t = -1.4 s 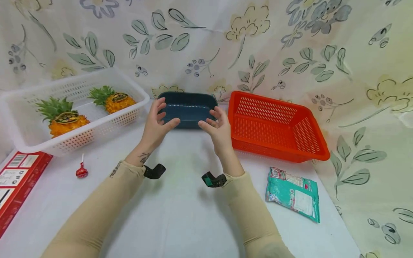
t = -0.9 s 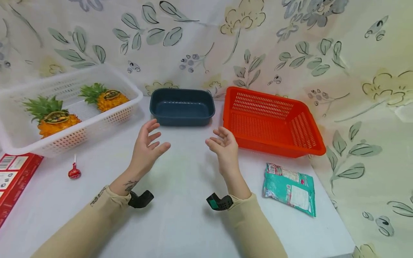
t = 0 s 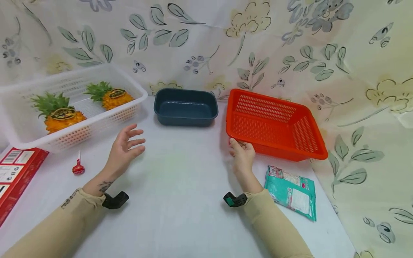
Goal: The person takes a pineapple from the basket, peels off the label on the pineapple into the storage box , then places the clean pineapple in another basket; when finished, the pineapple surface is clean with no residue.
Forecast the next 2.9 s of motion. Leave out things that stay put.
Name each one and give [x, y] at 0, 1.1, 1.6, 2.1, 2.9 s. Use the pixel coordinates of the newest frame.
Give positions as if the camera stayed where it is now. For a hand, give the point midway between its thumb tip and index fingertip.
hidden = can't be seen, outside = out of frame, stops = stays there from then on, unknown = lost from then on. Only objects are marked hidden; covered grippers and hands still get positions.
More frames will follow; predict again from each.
small pineapple with green crown: [62, 119] [62, 119] [62, 119] [62, 119] [71, 116]
left hand: [140, 135] [83, 67] [72, 69] [69, 90] [68, 103]

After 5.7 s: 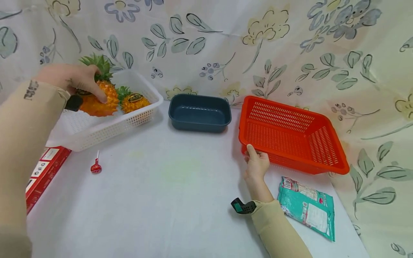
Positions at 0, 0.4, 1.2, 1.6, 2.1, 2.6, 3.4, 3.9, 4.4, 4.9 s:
small pineapple with green crown: [99, 95] [129, 96] [182, 162] [182, 168] [181, 172] [181, 174] [182, 167] [181, 165] [182, 155] [183, 144]
black and gold oval label: [84, 91] hidden hidden hidden hidden hidden [174, 162] [174, 160] [175, 148] [177, 137]
left hand: [102, 85] [130, 91] [180, 164] [181, 170] [179, 173] [179, 175] [169, 149] [172, 165] [172, 152] [174, 141]
right hand: [252, 145] [252, 145] [252, 146] [252, 146] [249, 147] [207, 160] [205, 162] [204, 164] [206, 152] [205, 141]

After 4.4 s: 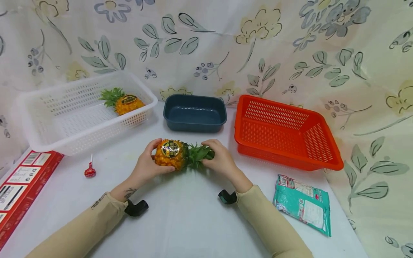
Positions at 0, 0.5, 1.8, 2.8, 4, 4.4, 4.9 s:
small pineapple with green crown: [177, 156] [178, 144] [177, 140] stops
black and gold oval label: [170, 149] [171, 138] [171, 134] [170, 136] [197, 100] [199, 109] [202, 120]
left hand: [168, 154] [169, 142] [167, 137] stops
right hand: [201, 152] [200, 141] [175, 113] [170, 129] [202, 100] [213, 100] [204, 102]

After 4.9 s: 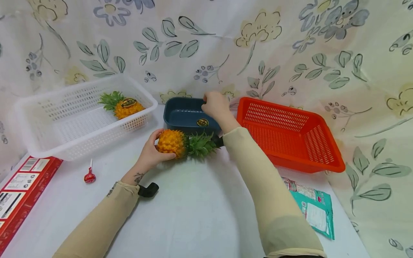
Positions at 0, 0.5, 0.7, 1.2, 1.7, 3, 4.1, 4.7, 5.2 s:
small pineapple with green crown: [179, 144] [174, 146] [170, 143] [170, 144] [171, 144] [170, 146] [191, 173] stops
left hand: [168, 141] [168, 141] [168, 142] [165, 137] [135, 135] [67, 140] stops
right hand: [204, 104] [171, 131] [167, 141] [168, 144] [161, 144] [159, 149] [190, 184] [183, 166] [180, 172]

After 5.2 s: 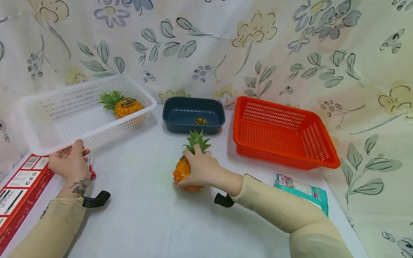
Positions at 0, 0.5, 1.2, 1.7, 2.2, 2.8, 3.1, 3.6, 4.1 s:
small pineapple with green crown: [189, 168] [190, 169] [193, 169] [249, 125] [298, 119] [302, 134] [297, 141] stops
right hand: [179, 169] [182, 171] [192, 176] [245, 130] [291, 121] [296, 134] [295, 131] [287, 114] [265, 123]

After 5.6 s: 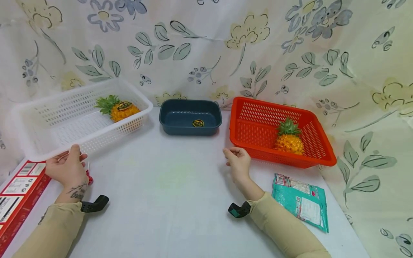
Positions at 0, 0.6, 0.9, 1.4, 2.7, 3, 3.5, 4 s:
left hand: [64, 144] [65, 145] [66, 146] [91, 142] [123, 82] [128, 90] [125, 96] [124, 97]
right hand: [226, 149] [236, 145] stops

